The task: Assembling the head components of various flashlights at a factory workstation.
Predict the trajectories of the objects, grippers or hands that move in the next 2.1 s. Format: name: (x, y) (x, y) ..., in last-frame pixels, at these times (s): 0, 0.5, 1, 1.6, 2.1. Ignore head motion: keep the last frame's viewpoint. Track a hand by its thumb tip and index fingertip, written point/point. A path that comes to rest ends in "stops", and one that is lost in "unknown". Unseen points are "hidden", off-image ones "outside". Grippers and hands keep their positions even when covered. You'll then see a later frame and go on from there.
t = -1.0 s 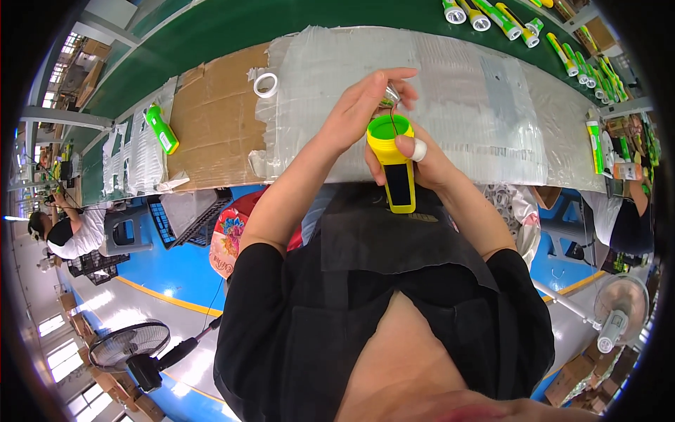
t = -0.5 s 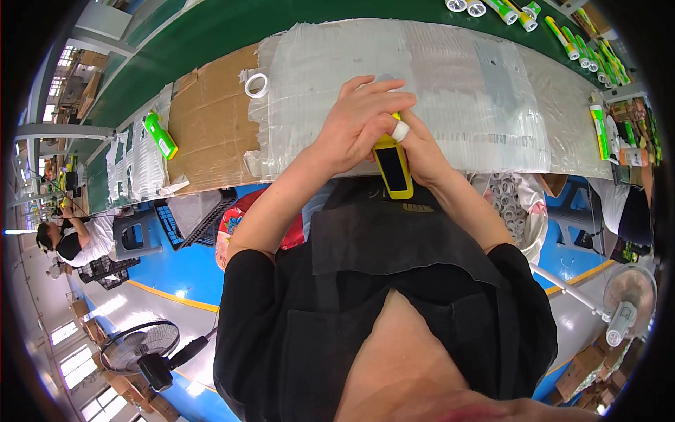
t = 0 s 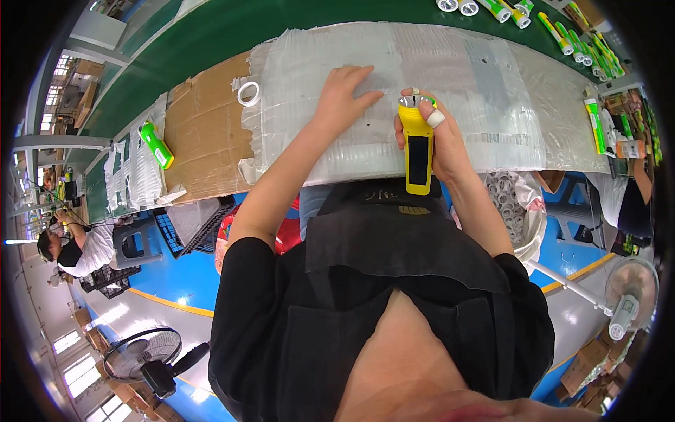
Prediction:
yellow flashlight body with black panel: (419, 148) (375, 155) (324, 135) (321, 100) (323, 100)
silver reflector cup: (416, 101) hidden hidden (305, 67) hidden
white plastic ring: (249, 94) (249, 94) (249, 94) (251, 95) (291, 64)
left hand: (378, 94)/(371, 68) (344, 117)/(364, 93) (293, 106)/(312, 85) (262, 102)/(249, 95) (301, 90)/(295, 68)
right hand: (422, 100)/(403, 95) (358, 113)/(341, 109) (300, 103)/(289, 98) (301, 76)/(293, 59) (307, 73)/(294, 57)

